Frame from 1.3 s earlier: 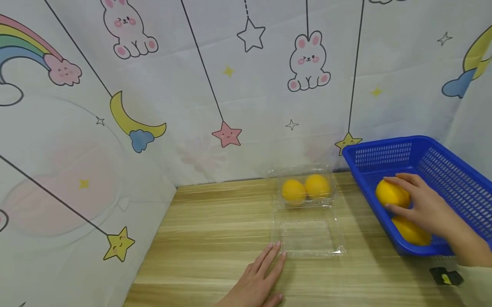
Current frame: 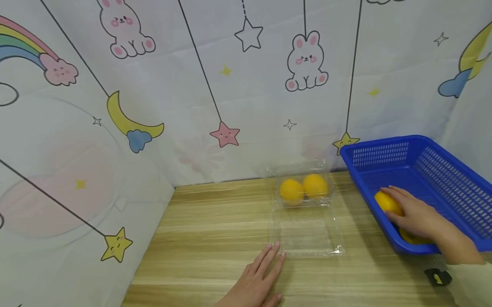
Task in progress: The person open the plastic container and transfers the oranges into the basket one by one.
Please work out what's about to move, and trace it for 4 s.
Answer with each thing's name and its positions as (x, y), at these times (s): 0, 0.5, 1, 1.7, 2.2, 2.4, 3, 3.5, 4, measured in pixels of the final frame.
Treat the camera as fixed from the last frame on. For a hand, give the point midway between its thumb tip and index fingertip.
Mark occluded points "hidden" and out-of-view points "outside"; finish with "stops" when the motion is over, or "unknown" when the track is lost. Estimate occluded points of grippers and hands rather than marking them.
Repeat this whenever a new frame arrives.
clear plastic clamshell container: (304, 223) (304, 223) (304, 223) (304, 223) (304, 223) (304, 223) (305, 220) (296, 221) (287, 223)
left hand: (280, 271) (280, 271) (279, 270) (280, 271) (279, 266) (276, 261) (269, 239) (264, 241) (255, 240)
right hand: (376, 200) (376, 197) (376, 194) (361, 191) (332, 217) (327, 224) (322, 232) (313, 234) (303, 234)

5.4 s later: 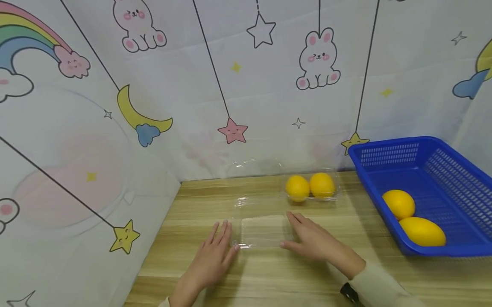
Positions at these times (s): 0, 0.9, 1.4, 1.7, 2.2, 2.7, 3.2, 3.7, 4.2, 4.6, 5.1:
clear plastic clamshell container: (261, 216) (244, 215) (243, 207) stops
clear plastic clamshell container: (311, 186) (311, 186) (311, 186) (311, 186) (311, 186) (311, 186) (310, 185) (311, 185) (312, 188) (314, 193) (315, 200)
orange: (298, 188) (298, 188) (298, 188) (298, 188) (298, 188) (298, 188) (299, 188) (298, 188) (299, 191) (300, 197) (301, 205)
orange: (322, 185) (322, 185) (322, 185) (322, 185) (322, 185) (322, 185) (321, 185) (321, 185) (323, 187) (325, 192) (326, 200)
left hand: (231, 233) (210, 225) (225, 216) (238, 214) (284, 218) (294, 208) (296, 200) unknown
right hand: (279, 225) (259, 219) (260, 214) (270, 211) (290, 201) (305, 196) (308, 192) (308, 197) (310, 200) (312, 206) (314, 216)

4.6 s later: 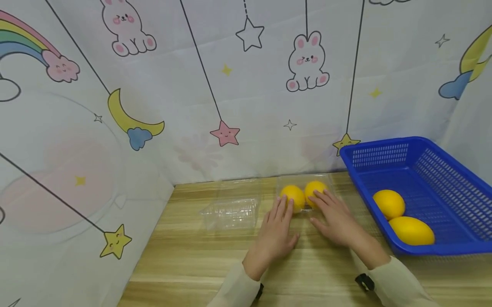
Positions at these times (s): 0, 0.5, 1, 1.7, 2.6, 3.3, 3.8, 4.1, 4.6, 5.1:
clear plastic clamshell container: (305, 194) (306, 202) (309, 210) stops
orange: (292, 198) (293, 206) (295, 216) stops
orange: (316, 193) (318, 201) (321, 209) stops
left hand: (290, 215) (291, 226) (292, 234) (293, 234) (277, 234) (281, 230) (281, 229) (281, 230) (281, 229) (278, 227)
right hand: (304, 207) (306, 217) (307, 226) (306, 225) (299, 232) (297, 231) (296, 230) (296, 231) (296, 231) (298, 226)

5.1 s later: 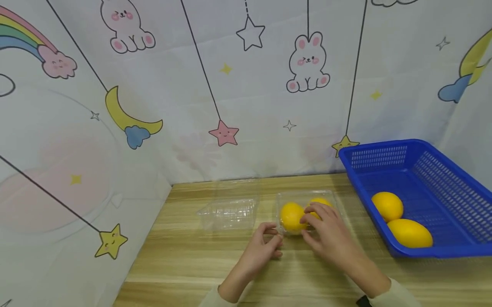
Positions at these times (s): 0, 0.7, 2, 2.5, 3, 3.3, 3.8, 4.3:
left hand: (277, 228) (288, 222) (316, 220) (316, 220) (316, 220) (313, 217) (292, 201) (290, 199)
right hand: (297, 227) (321, 221) (337, 224) (333, 228) (332, 226) (332, 227) (331, 226) (323, 223)

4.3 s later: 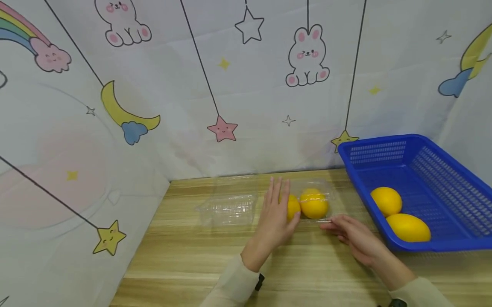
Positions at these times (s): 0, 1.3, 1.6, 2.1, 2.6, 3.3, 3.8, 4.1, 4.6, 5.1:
clear plastic clamshell container: (303, 200) (299, 189) stops
left hand: (289, 195) (283, 233) unknown
right hand: (322, 219) (330, 206) (312, 202) (293, 198) (278, 204) (276, 205) (277, 203) (277, 203) (278, 203) (279, 198)

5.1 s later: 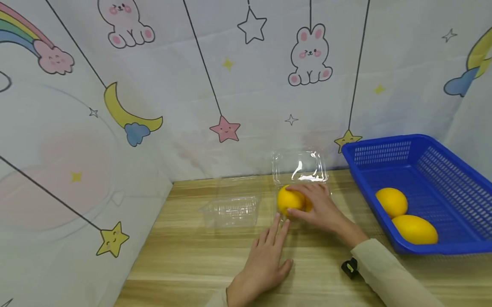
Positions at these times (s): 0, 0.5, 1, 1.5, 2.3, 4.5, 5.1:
orange: (291, 200) (294, 199) (304, 198) (325, 199) (383, 193) hidden hidden
right hand: (282, 199) (286, 198) (294, 199) (314, 202) (371, 196) unknown

